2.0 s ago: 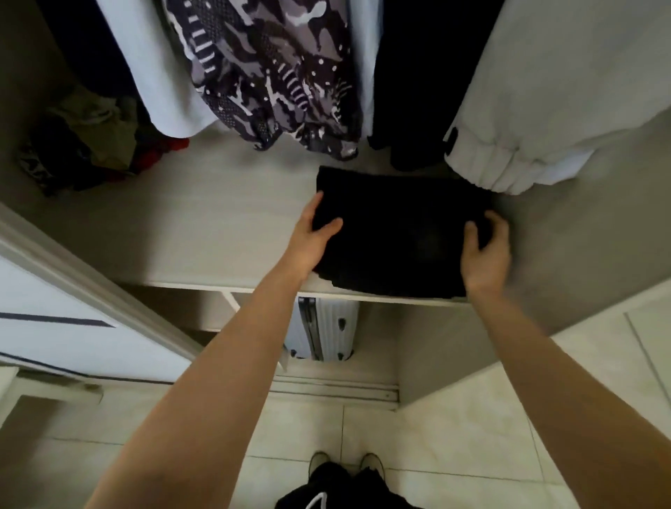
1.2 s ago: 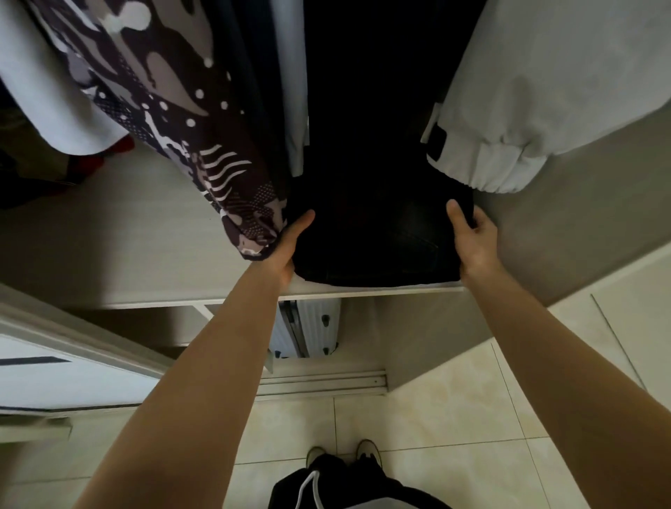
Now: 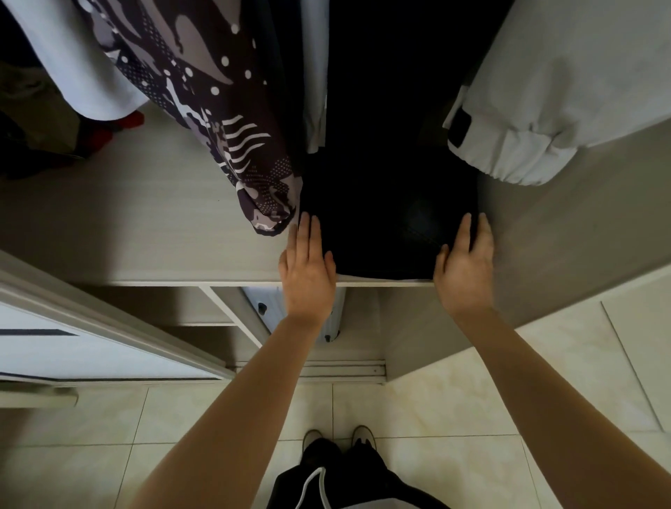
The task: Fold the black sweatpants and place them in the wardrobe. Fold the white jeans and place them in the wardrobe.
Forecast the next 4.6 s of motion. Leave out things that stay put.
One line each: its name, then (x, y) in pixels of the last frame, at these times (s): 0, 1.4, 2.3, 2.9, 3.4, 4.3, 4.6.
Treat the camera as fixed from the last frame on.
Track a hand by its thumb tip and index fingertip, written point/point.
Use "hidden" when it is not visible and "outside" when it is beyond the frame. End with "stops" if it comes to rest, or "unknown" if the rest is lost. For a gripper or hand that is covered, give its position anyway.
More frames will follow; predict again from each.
left hand: (324, 249)/(311, 219) outside outside outside outside outside outside
right hand: (447, 245)/(471, 218) outside outside outside outside outside outside

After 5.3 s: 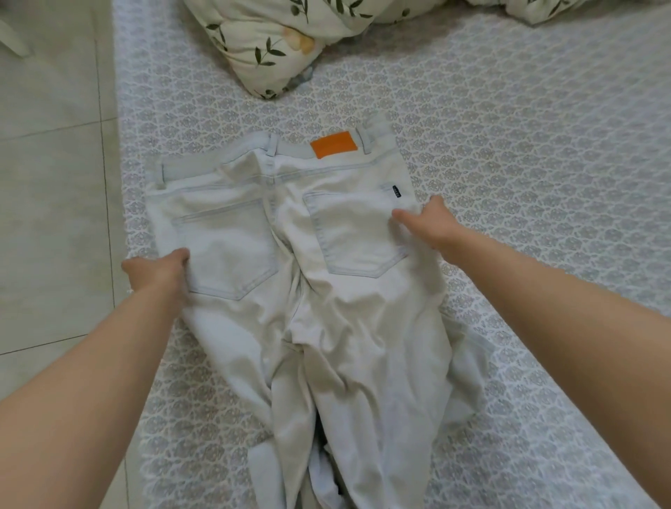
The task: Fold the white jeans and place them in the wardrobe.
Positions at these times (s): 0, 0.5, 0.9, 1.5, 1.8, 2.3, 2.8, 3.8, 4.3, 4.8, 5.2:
white jeans: (309, 315) (320, 341) outside hidden hidden hidden hidden hidden hidden hidden hidden
left hand: (188, 247)/(150, 261) (220, 230)/(178, 199) (328, 364)/(293, 224) unknown
right hand: (393, 212)/(423, 208) (379, 236)/(361, 231) (481, 431)/(477, 472) unknown

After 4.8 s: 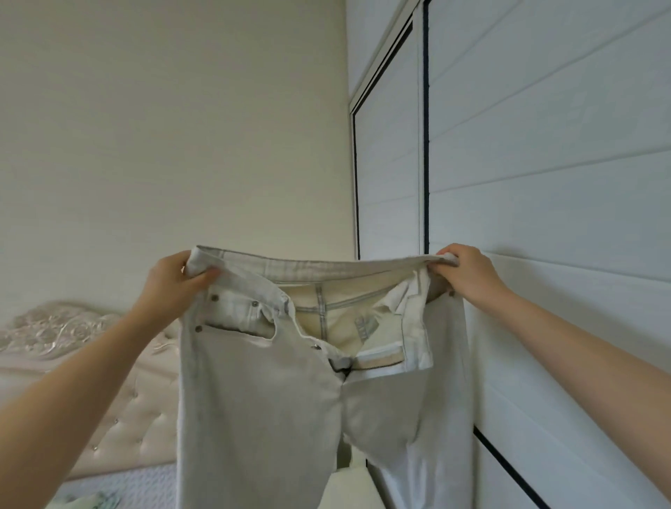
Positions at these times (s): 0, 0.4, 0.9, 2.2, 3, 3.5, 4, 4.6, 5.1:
white jeans: (327, 404) (334, 405) (310, 434) (359, 404) (310, 440) (205, 471) (172, 496) outside outside
left hand: (217, 270)/(204, 277) (211, 278)/(229, 275) (200, 297)/(230, 293) (247, 295)/(204, 281) (191, 303)/(154, 316) (122, 366)/(70, 390) (88, 468)/(71, 473) outside outside
right hand: (434, 265)/(435, 265) (454, 268)/(439, 265) (432, 303)/(384, 333) (437, 261)/(467, 249) (380, 251)/(410, 246) (269, 329)/(285, 319) (200, 400)/(222, 397) (181, 423)/(197, 419) (207, 482)/(206, 483)

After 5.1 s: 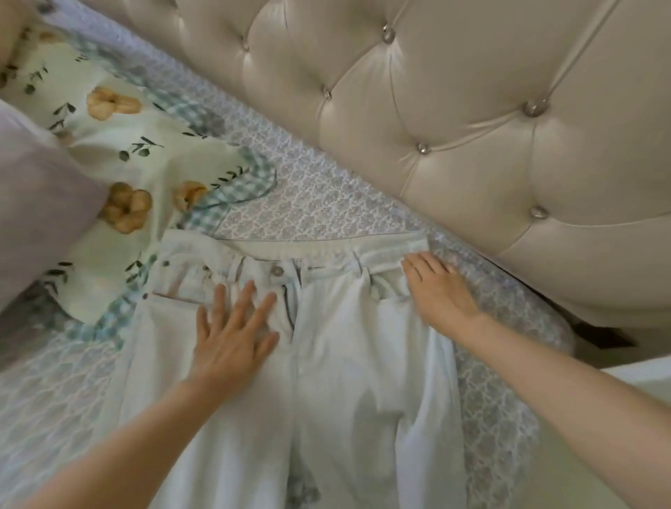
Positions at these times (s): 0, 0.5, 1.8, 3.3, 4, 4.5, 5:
white jeans: (296, 383) (295, 376) (306, 430) outside outside (192, 501) (152, 458)
left hand: (275, 330)/(270, 290) (268, 270)/(268, 261) (343, 378)/(331, 333) outside outside outside (66, 421)/(70, 439)
right hand: (418, 287)/(413, 276) (324, 264)/(327, 246) (438, 377)/(452, 390) (164, 453)/(180, 440) (175, 379)/(145, 354) (168, 337)/(169, 325) (152, 260)/(142, 248)

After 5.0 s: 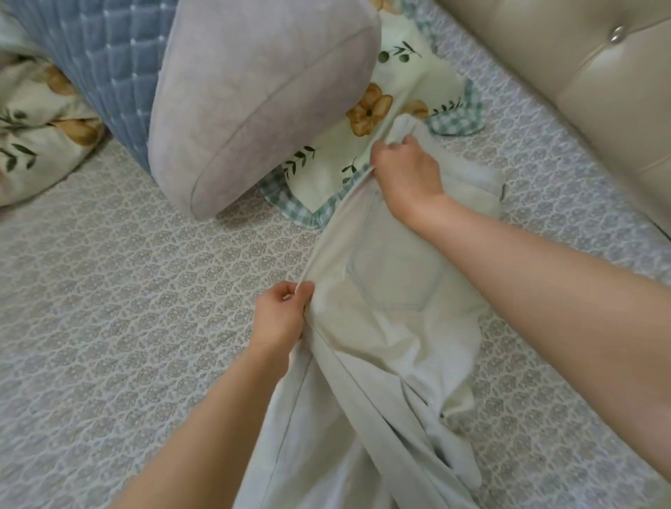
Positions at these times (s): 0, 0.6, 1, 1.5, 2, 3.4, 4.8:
white jeans: (372, 336) (376, 339) (379, 350) (376, 367) (375, 422) outside outside
left hand: (309, 282)/(313, 298) (311, 298)/(319, 317) (314, 304)/(316, 323) (320, 325)/(318, 340) (366, 458)/(371, 475) outside outside
right hand: (396, 166)/(384, 152) (445, 198)/(449, 173) (474, 226)/(482, 221) (494, 252)/(495, 255) (475, 444)/(475, 502) outside outside

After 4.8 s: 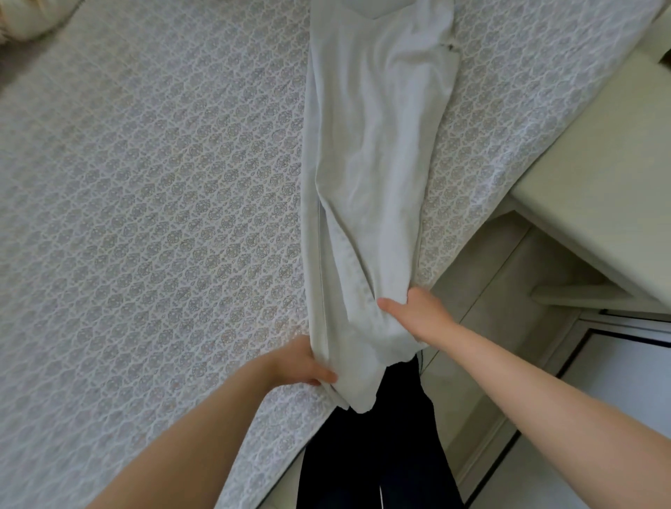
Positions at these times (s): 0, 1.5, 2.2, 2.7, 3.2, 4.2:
white jeans: (369, 178) (377, 201) (377, 206) (376, 224) (365, 234) (353, 246)
left hand: (333, 381)/(340, 356) (330, 333)/(326, 341) (318, 365)/(324, 369) (303, 425)/(307, 435) (296, 430)/(297, 434) (271, 439)/(282, 424)
right hand: (379, 299)/(384, 301) (383, 340)/(387, 344) (392, 378)/(386, 372) (407, 419)/(404, 418) (397, 428)/(397, 434) (357, 417)/(360, 393)

